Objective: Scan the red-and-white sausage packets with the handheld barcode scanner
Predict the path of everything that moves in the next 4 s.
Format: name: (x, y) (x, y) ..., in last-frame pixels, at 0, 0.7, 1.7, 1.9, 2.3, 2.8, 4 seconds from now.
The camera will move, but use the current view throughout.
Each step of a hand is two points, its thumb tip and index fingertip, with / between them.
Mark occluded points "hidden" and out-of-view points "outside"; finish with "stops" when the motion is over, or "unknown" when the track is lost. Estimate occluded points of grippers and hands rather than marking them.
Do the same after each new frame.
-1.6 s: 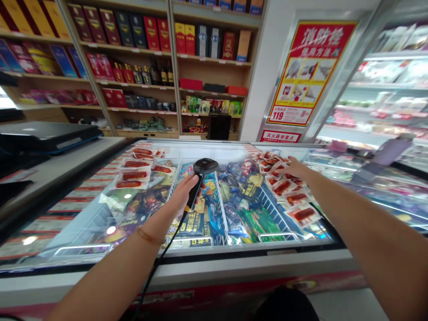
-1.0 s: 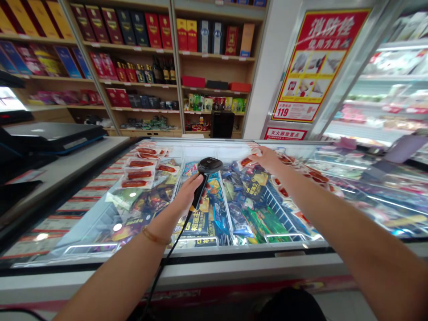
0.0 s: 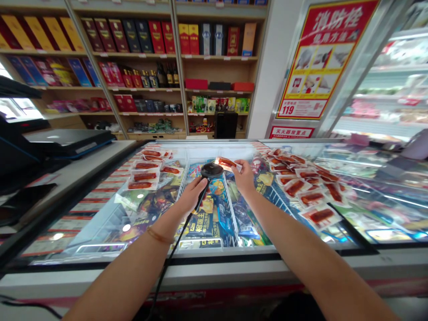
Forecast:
black handheld barcode scanner: (209, 175) (141, 158) (169, 154) (203, 167) (206, 169) (207, 171) (214, 174)
red-and-white sausage packet: (228, 164) (203, 158) hidden hidden hidden hidden hidden
red-and-white sausage packet: hidden hidden hidden hidden (259, 162) (242, 173) (238, 163)
left hand: (209, 178)/(209, 184) (146, 159)/(151, 165) (171, 160)/(174, 163) (204, 172)/(204, 176) (206, 175)/(207, 175) (208, 175)/(208, 178) (212, 181)/(212, 185)
right hand: (233, 167)/(235, 163) (207, 159)/(209, 156) (231, 161)/(228, 158) (273, 163)/(271, 162) (262, 163)/(263, 164) (240, 175)/(248, 169) (240, 167)/(242, 158)

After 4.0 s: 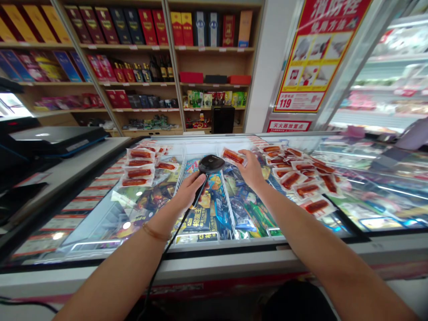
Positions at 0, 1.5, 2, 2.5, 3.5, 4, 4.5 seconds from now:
black handheld barcode scanner: (209, 169) (121, 155) (182, 159) (199, 166) (205, 168) (209, 170) (209, 170)
red-and-white sausage packet: (233, 157) (153, 145) stops
red-and-white sausage packet: hidden hidden hidden (268, 169) (236, 167) (238, 158) (237, 159)
left hand: (207, 175)/(208, 179) (125, 157)/(135, 160) (183, 159)/(185, 167) (201, 169)/(200, 174) (204, 173)/(205, 176) (207, 175)/(209, 177) (205, 175)/(208, 180)
right hand: (236, 161)/(238, 152) (159, 147)/(159, 143) (249, 161)/(245, 159) (266, 163)/(265, 166) (240, 170)/(239, 164) (241, 163)/(239, 154) (240, 163)/(238, 154)

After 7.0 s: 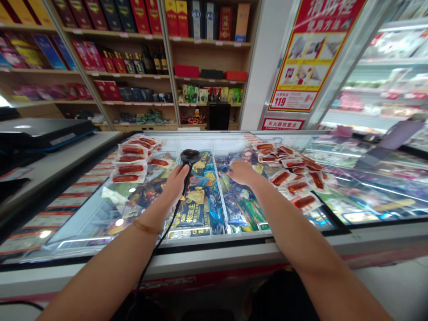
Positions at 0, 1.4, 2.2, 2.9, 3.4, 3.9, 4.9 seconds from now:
black handheld barcode scanner: (189, 161) (202, 165) (135, 148) (106, 149) (180, 157) (183, 159) (198, 165)
red-and-white sausage packet: hidden (226, 154) (203, 149) (149, 143) stops
left hand: (191, 164)/(190, 170) (199, 172)/(200, 177) (140, 151)/(146, 155) (114, 151)/(123, 156) (181, 159)/(184, 166) (187, 161)/(188, 166) (196, 169)/(199, 174)
right hand: (228, 172)/(228, 171) (232, 161)/(231, 152) (205, 153)/(205, 145) (158, 145)/(159, 140) (262, 162)/(258, 161) (237, 162)/(234, 161) (226, 158)/(225, 151)

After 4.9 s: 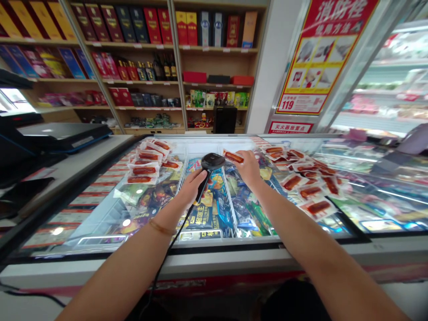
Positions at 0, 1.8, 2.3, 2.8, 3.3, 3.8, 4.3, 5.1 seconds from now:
black handheld barcode scanner: (210, 167) (119, 156) (180, 157) (196, 161) (203, 165) (208, 166) stops
red-and-white sausage packet: (233, 158) (154, 146) (162, 144) stops
red-and-white sausage packet: hidden hidden hidden hidden (224, 166) (230, 168) (234, 158) (232, 158)
left hand: (209, 171)/(210, 175) (125, 156)/(133, 160) (182, 158)/(186, 165) (198, 163)/(200, 169) (205, 167)/(206, 172) (209, 169)/(209, 175) stops
right hand: (236, 160)/(235, 154) (157, 147)/(154, 145) (226, 158)/(223, 153) (263, 164)/(263, 166) (225, 167)/(224, 164) (235, 172)/(236, 167) (239, 164)/(238, 159) (238, 165)/(238, 159)

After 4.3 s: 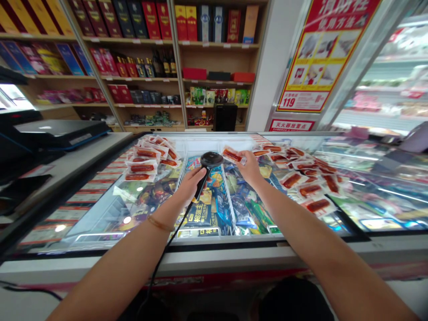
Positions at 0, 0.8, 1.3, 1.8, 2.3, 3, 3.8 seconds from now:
black handheld barcode scanner: (209, 165) (209, 165) (113, 151) (101, 156) (176, 153) (205, 162) (211, 164)
red-and-white sausage packet: (233, 155) (231, 156) (184, 142) (148, 141) (164, 148) stops
left hand: (209, 168)/(209, 174) (208, 168)/(209, 174) (118, 149)/(134, 152) (103, 155)/(119, 157) (175, 151)/(181, 160) (205, 165)/(206, 170) (210, 169)/(210, 174)
right hand: (238, 162)/(237, 156) (237, 162)/(237, 157) (197, 149)/(197, 144) (160, 146)/(158, 145) (242, 157)/(243, 151) (230, 164)/(230, 160) (239, 161)/(239, 153)

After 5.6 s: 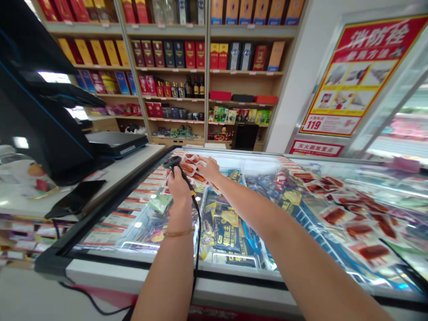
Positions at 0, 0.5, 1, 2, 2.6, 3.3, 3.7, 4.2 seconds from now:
black handheld barcode scanner: (173, 165) (242, 177) (260, 186) (270, 193) (256, 185) (165, 167) (207, 168) (255, 183)
red-and-white sausage packet: hidden hidden hidden (281, 181) (273, 179) (192, 161) (193, 157) (193, 157)
left hand: (177, 166)/(184, 170) (245, 176)/(245, 185) (266, 188)/(261, 195) (273, 196)/(268, 204) (261, 184)/(257, 192) (167, 165)/(172, 174) (209, 167)/(212, 176) (260, 185)/(257, 192)
right hand: (197, 166)/(196, 160) (297, 193)/(289, 188) unknown

